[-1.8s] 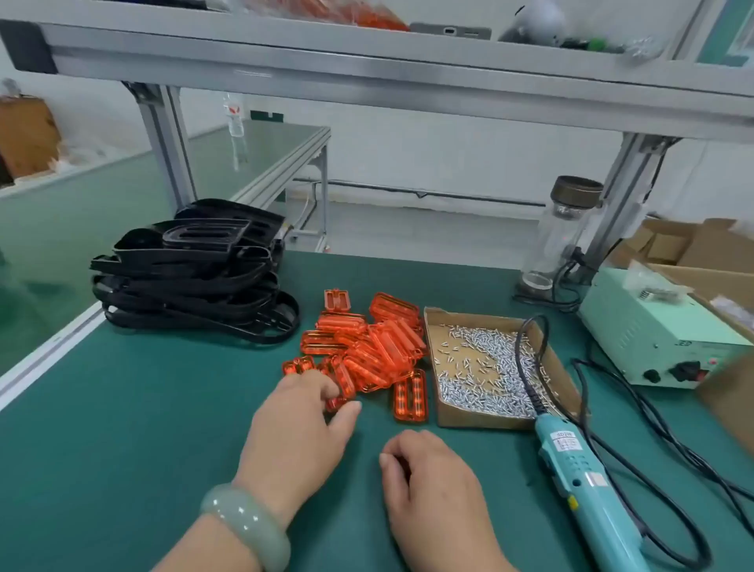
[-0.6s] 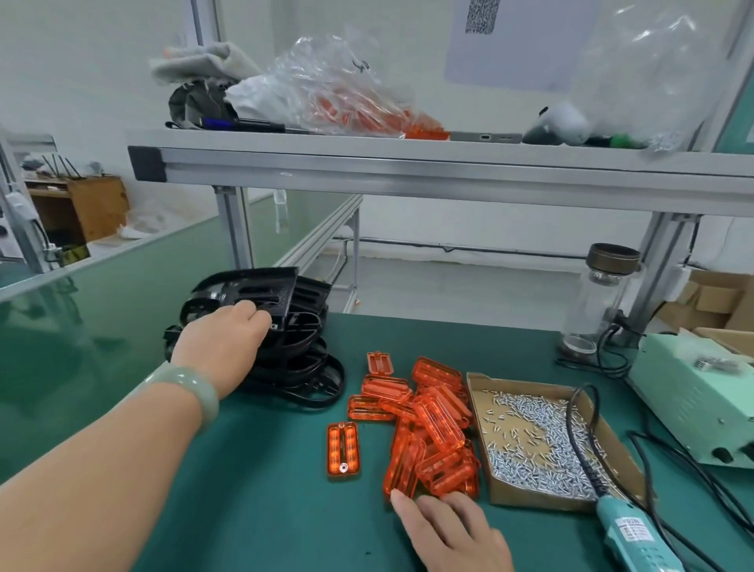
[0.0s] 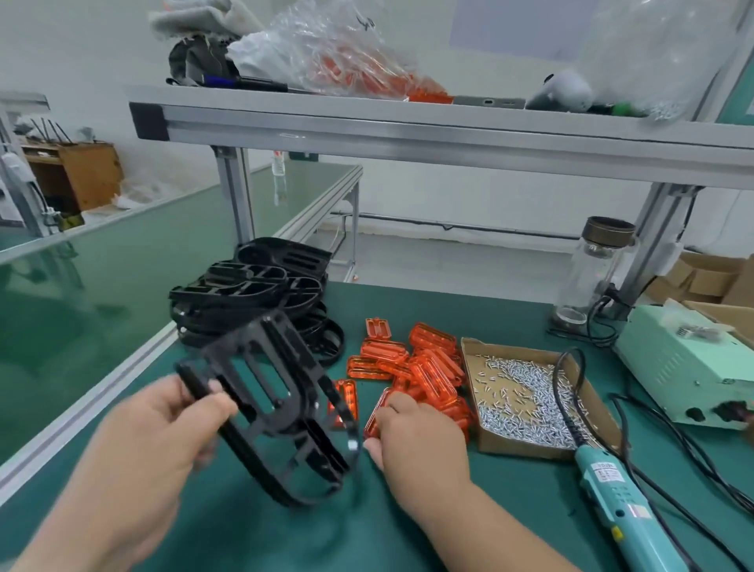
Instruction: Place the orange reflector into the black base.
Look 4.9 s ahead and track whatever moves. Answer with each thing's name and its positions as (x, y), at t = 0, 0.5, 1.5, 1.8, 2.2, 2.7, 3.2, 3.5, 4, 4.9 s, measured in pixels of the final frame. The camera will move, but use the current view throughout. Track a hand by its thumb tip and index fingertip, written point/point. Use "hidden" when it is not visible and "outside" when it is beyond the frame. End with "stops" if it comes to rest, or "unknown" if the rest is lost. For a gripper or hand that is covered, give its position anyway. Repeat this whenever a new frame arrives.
black plastic base: (277, 407) (339, 520) (363, 547) (407, 549) (412, 560) (412, 551) (413, 551) (413, 552) (413, 549) (393, 548)
orange reflector: (379, 413) (409, 411) (355, 472) (347, 492) (380, 528) (392, 532) (389, 518) (380, 508) (390, 529) (385, 534)
left hand: (233, 399)/(234, 403) (291, 551)/outside (345, 457)/(349, 424) (345, 453)/(348, 439) (392, 481)/(436, 510) (404, 510)/(404, 508) (380, 503)/(373, 485) (357, 484)/(343, 479) (396, 513)/(389, 509) (385, 519)/(389, 522)
right hand: (360, 450)/(374, 415) (432, 437)/(415, 429) outside/(402, 439) outside/(440, 457) outside/(436, 458) outside/(437, 458) outside/(435, 463) outside/(435, 465) outside/(436, 464) outside/(381, 504)

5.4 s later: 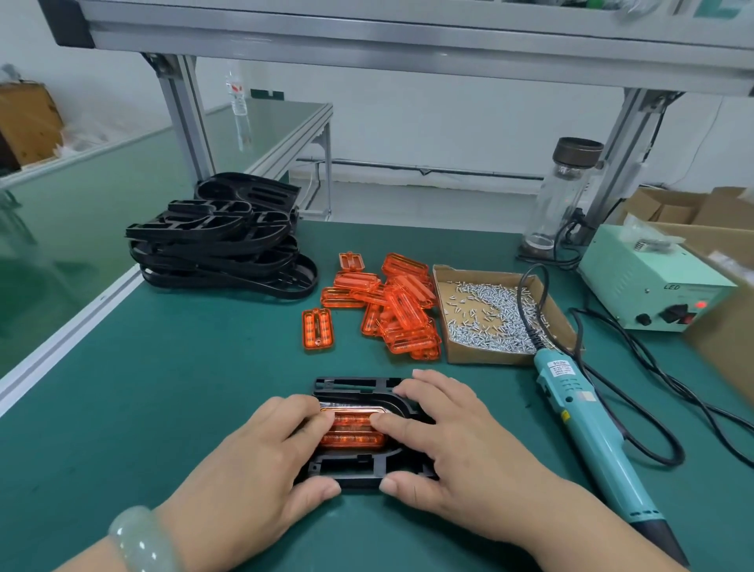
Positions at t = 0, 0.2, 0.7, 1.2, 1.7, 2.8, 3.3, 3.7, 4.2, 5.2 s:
black plastic base: (359, 436) (361, 438) (377, 440) (374, 440) (379, 440) (388, 429) (387, 433) (388, 441) (386, 434) (421, 445)
orange reflector: (351, 429) (353, 430) (377, 438) (373, 436) (374, 431) (371, 424) (371, 423) (401, 359) (380, 423) (404, 438)
left hand: (345, 469)/(328, 432) (341, 431)/(342, 418) (393, 419)/(411, 408) (389, 423)/(404, 415) (377, 407)/(376, 407) (341, 386)/(353, 395) (341, 392)/(360, 397) (404, 345)/(412, 342) (405, 397)/(404, 396) (405, 428)/(427, 417)
right hand: (379, 480)/(361, 406) (380, 482)/(362, 405) (377, 489)/(397, 344) (379, 492)/(393, 359) (383, 496)/(395, 358) (402, 495)/(410, 358) (393, 461)/(401, 370) (392, 360)/(400, 360) (378, 481)/(417, 351) (563, 437)/(624, 437)

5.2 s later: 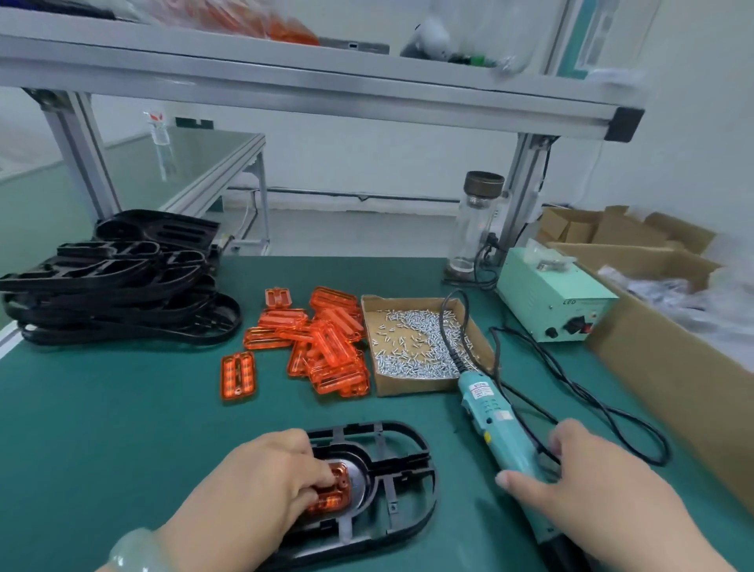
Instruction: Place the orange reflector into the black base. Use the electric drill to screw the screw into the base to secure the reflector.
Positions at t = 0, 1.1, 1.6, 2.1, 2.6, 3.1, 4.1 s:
black plastic base: (348, 493) (365, 487) stops
teal electric drill: (509, 448) (515, 324) (520, 325) (509, 334) (482, 336) stops
left hand: (332, 476)/(356, 459) (391, 344)/(399, 346) (398, 342)/(417, 349) (388, 329)/(394, 337) (355, 412)/(365, 401) (355, 409)/(366, 408) (342, 396)/(359, 416)
right hand: (485, 461)/(539, 451) (506, 318)/(479, 323) (514, 317)/(487, 322) (502, 318)/(480, 304) (466, 309)/(453, 321) (467, 317)/(460, 304) (444, 319)/(452, 292)

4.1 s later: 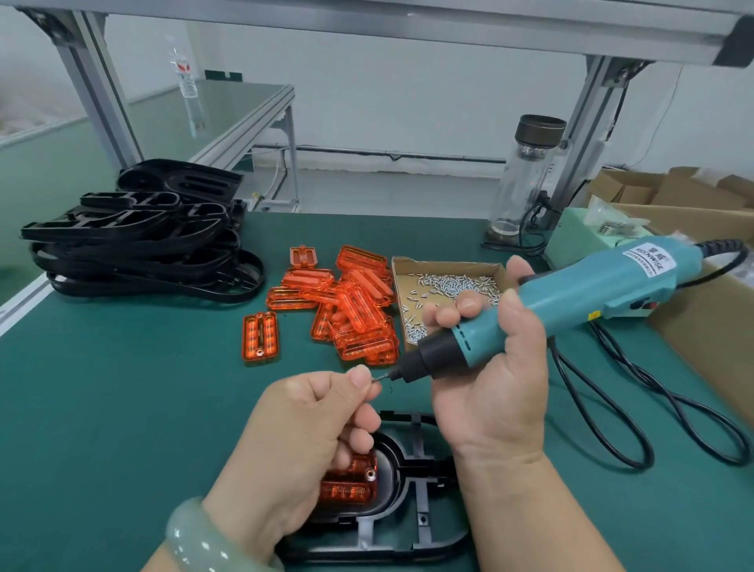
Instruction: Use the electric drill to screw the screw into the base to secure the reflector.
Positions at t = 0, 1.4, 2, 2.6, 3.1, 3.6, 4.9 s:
black plastic base: (377, 489) (377, 489) (385, 464) (397, 450) stops
orange reflector: (346, 479) (346, 479) (361, 461) (378, 446) stops
teal electric drill: (554, 307) (547, 324) (577, 283) (540, 289) (522, 284) (505, 282) (490, 278)
small silver screw: (375, 380) (380, 379) (403, 378) (398, 430) (397, 438) stops
left hand: (369, 370)/(387, 393) (379, 377)/(387, 394) (366, 459)/(376, 442) (376, 437)/(385, 424) (376, 438)/(386, 428) (380, 437)/(391, 421) (378, 434)/(387, 419)
right hand: (495, 287)/(506, 254) (531, 285)/(526, 289) (550, 245)/(544, 244) (476, 285)/(480, 279) (452, 292)/(455, 283) (432, 301)/(433, 281) (417, 300)/(423, 274)

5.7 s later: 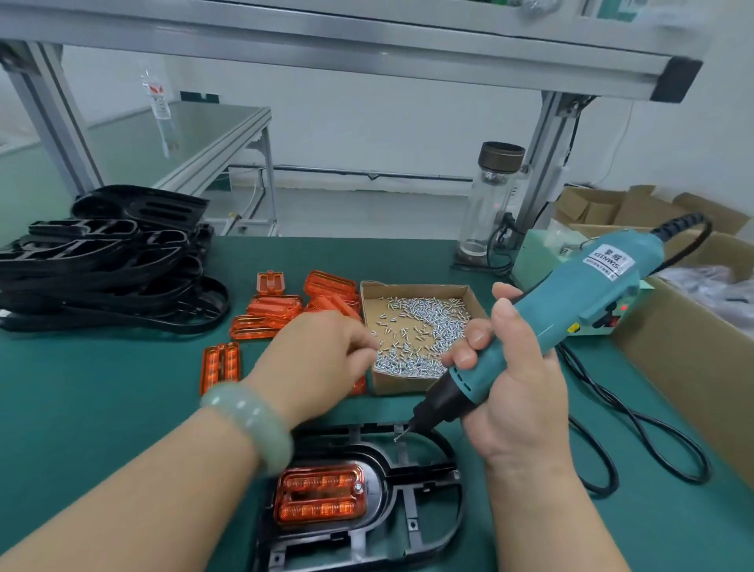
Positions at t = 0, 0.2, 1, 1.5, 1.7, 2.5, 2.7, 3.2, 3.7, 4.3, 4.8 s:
orange reflector: (320, 494) (320, 494) (320, 494) (320, 494) (320, 494) (320, 494) (320, 494) (320, 494) (316, 497) (338, 491) (336, 491)
teal electric drill: (542, 324) (548, 321) (547, 322) (523, 342) (504, 347) (503, 348) (506, 349) (507, 350) (513, 346) (474, 331) (443, 326)
small silver screw: hidden hidden hidden (313, 385) (324, 391) (342, 400) (344, 399) (347, 401) (339, 408) (319, 469) (299, 485)
left hand: (374, 347)/(378, 352) (405, 336)/(400, 334) (406, 330)/(407, 342) (311, 387)/(313, 370) (318, 397)/(328, 386) (332, 396)/(350, 399) (335, 397)/(349, 396) (343, 398)/(353, 417) (286, 454)/(293, 440) (307, 486)/(311, 484) (304, 484)/(306, 491)
right hand: (486, 297)/(492, 288) (501, 302)/(500, 289) (498, 298)/(501, 288) (498, 307)/(491, 296) (485, 308)/(476, 300) (493, 310)/(485, 306) (495, 311)/(488, 305) (491, 312)/(485, 308) (493, 304)/(488, 306) (424, 320)/(425, 306) (381, 325)/(382, 310)

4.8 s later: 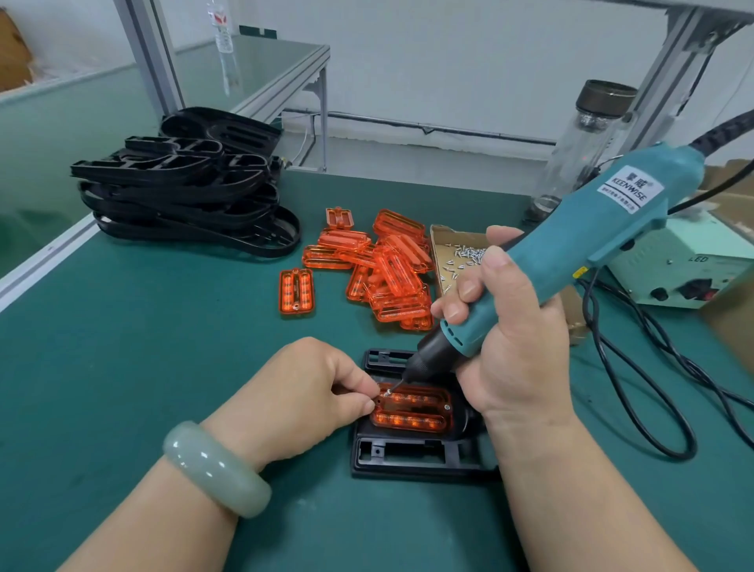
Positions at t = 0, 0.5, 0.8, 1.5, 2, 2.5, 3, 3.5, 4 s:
black plastic base: (424, 419) (420, 418) (419, 417) (422, 420) (421, 419) (452, 417) (438, 382) (109, 310) (92, 313)
orange reflector: (411, 408) (411, 408) (412, 408) (413, 411) (413, 411) (418, 408) (406, 386) (108, 322) hidden
teal electric drill: (554, 257) (532, 246) (515, 235) (502, 241) (514, 246) (660, 266) (622, 308) (582, 313) (594, 295)
small silver screw: (386, 393) (379, 399) (378, 401) (382, 408) (385, 401) hidden hidden hidden hidden
left hand: (375, 401)/(380, 405) (375, 404)/(382, 398) (382, 406)/(382, 400) (388, 421)/(381, 400) (390, 419)/(381, 404) (444, 418)/(430, 347) (439, 431)/(433, 319) (148, 323)/(88, 303) (141, 289)/(63, 276)
right hand: (482, 251)/(484, 237) (451, 255)/(458, 240) (427, 263)/(428, 232) (408, 290)/(418, 261) (430, 270)/(429, 233) (608, 245)/(611, 221) (654, 246)/(660, 230) (607, 248)/(602, 230) (624, 267)/(596, 233)

